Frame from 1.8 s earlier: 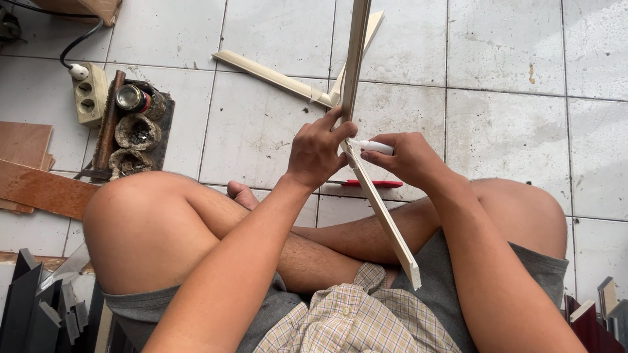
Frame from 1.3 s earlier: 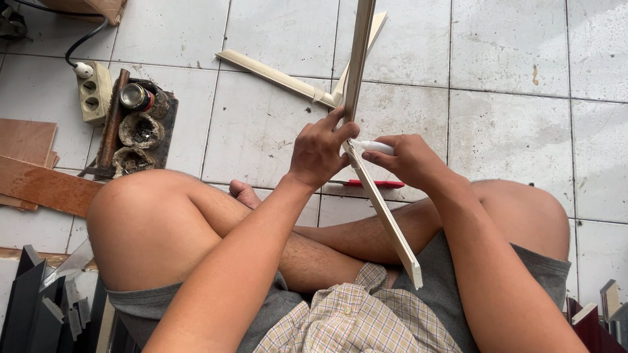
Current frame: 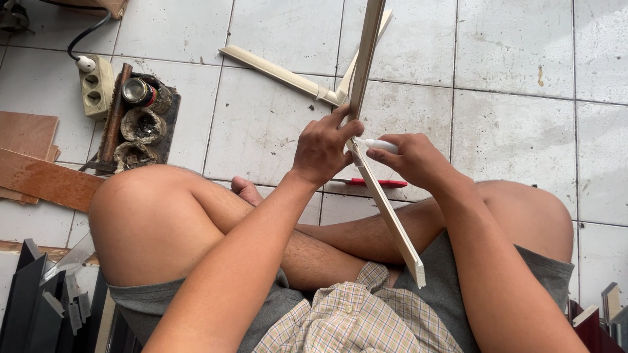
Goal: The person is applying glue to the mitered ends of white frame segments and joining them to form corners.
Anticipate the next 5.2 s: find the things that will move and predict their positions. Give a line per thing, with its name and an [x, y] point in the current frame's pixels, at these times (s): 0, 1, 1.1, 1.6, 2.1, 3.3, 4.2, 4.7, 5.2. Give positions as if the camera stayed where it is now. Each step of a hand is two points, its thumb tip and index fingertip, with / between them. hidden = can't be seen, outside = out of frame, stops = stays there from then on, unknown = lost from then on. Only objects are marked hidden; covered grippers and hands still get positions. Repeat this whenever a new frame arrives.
white L-shaped frame corner: [354, 148] [352, 144] [352, 144] [352, 144] [351, 143] [362, 127] stops
small white glue bottle: [383, 146] [405, 125] [406, 125] [402, 127] [399, 130] [404, 135] stops
left hand: [354, 145]/[356, 135] [352, 143]/[355, 132] [352, 143]/[354, 131] [352, 143]/[354, 130] [351, 142]/[353, 130] [372, 150]/[353, 113] stops
right hand: [372, 155]/[373, 152] [397, 136]/[398, 120] [397, 136]/[398, 121] [395, 139]/[395, 123] [392, 141]/[391, 126] [387, 142]/[388, 137] stops

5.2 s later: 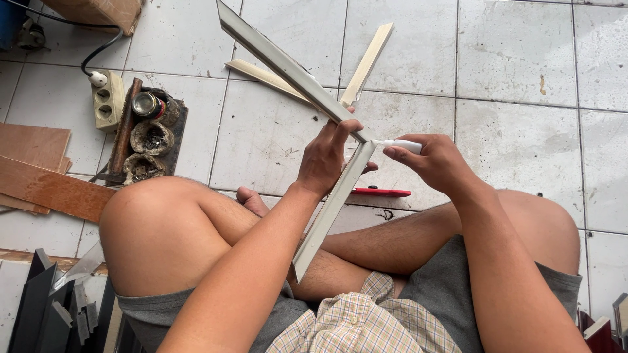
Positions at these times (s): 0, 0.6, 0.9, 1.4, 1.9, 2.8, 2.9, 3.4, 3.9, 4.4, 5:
white L-shaped frame corner: [365, 143] [365, 143] [366, 142] [365, 142] [366, 142] [367, 133] [367, 132] [374, 138] [374, 138] [361, 133] [354, 137]
left hand: [377, 164]/[359, 128] [377, 164]/[358, 128] [378, 164]/[358, 128] [379, 164]/[359, 127] [379, 164]/[358, 128] [378, 157]/[355, 121] [378, 157]/[355, 120] [384, 161]/[364, 124] [378, 148]/[367, 125] [377, 151]/[349, 123] [372, 163]/[344, 129]
right hand: [389, 153]/[389, 147] [390, 152]/[390, 148] [394, 151]/[394, 148] [393, 152]/[394, 149] [393, 151]/[393, 149] [408, 163]/[407, 149] [410, 164]/[409, 147] [414, 120]/[421, 119] [377, 127]/[394, 113] [431, 124]/[394, 154] [392, 132]/[385, 120]

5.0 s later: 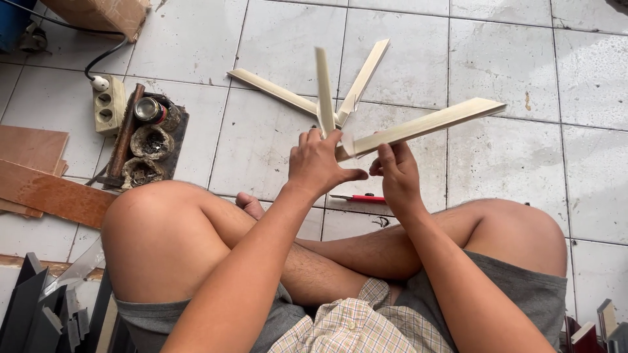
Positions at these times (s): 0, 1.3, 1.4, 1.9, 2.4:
white L-shaped frame corner: [350, 149] [375, 143] [395, 137] [449, 120] [430, 120]
left hand: [368, 174]/[341, 141] [325, 123]/[322, 122] [341, 133]/[334, 131] [380, 145]/[372, 137] [365, 112]/[356, 95]
right hand: [387, 144]/[380, 133] [397, 143]/[388, 133] [367, 151]/[367, 143] [424, 122]/[418, 132] [421, 128]/[409, 127]

